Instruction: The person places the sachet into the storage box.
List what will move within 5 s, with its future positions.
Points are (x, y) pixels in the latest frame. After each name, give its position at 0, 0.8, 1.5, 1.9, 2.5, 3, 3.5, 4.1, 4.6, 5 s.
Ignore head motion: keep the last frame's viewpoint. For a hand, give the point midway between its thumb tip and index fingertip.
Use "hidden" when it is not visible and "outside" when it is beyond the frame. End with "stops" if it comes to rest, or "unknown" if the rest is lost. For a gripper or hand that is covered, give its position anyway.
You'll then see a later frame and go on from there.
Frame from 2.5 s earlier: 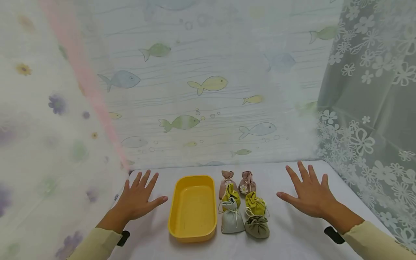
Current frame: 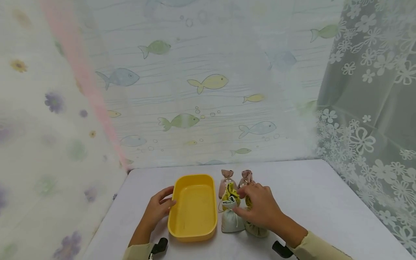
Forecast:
pale gray-green sachet: (231, 220) (231, 219) (230, 214) (228, 208) (222, 201) (209, 197) (199, 192) (194, 189) (190, 188) (190, 192)
right hand: (233, 201) (228, 203) (229, 201) (227, 195) (219, 186) (206, 183) (196, 180) (191, 176) (189, 177) (187, 180)

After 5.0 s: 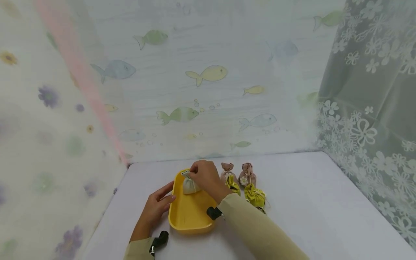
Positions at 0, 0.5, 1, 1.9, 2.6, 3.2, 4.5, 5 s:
right hand: (187, 174) (187, 173) (190, 171) (205, 177) (226, 188) (238, 193) (250, 210) (251, 209)

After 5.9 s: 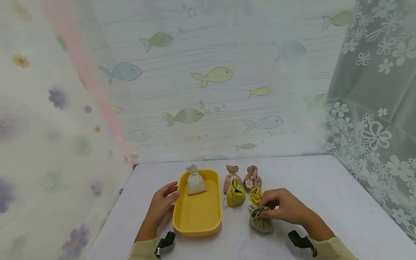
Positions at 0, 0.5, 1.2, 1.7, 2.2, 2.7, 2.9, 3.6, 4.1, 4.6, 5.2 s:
olive green sachet: (261, 220) (256, 219) (246, 212) (237, 203) (231, 198) (227, 193) (223, 190) (213, 181) (211, 180) (211, 182) (211, 185)
right hand: (257, 211) (253, 208) (244, 203) (236, 196) (228, 189) (222, 183) (219, 181) (210, 170) (209, 169) (208, 172) (208, 175)

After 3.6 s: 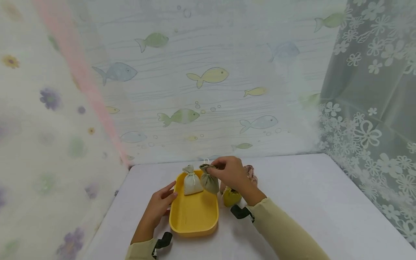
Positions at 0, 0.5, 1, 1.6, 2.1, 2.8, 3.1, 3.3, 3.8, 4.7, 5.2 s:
olive green sachet: (209, 181) (209, 180) (208, 181) (209, 184) (208, 184) (218, 190) stops
yellow sachet: (231, 196) (231, 196) (231, 196) (231, 196) (231, 196) (231, 196) (231, 196) (231, 196) (231, 196) (231, 196) (245, 202)
right hand: (206, 170) (205, 169) (204, 172) (204, 175) (204, 175) (212, 177) (217, 179) (223, 182) (227, 183) (232, 191) (232, 191)

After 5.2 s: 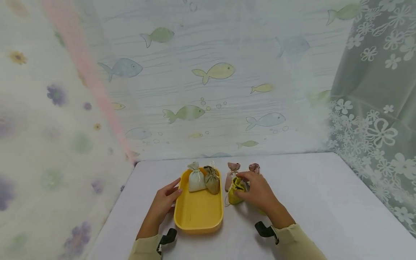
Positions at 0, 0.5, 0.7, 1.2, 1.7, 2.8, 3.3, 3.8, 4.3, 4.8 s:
yellow sachet: (236, 191) (236, 192) (236, 192) (236, 192) (233, 192) (230, 184) (222, 183) (213, 184) (206, 185) (202, 185)
right hand: (234, 184) (234, 185) (234, 185) (234, 183) (233, 183) (226, 173) (221, 172) (210, 174) (202, 174) (198, 174)

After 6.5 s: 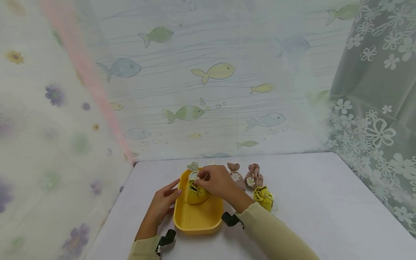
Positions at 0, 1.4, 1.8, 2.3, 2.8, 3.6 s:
right hand: (194, 180) (229, 188) (239, 190) (248, 194) (250, 195) (258, 190)

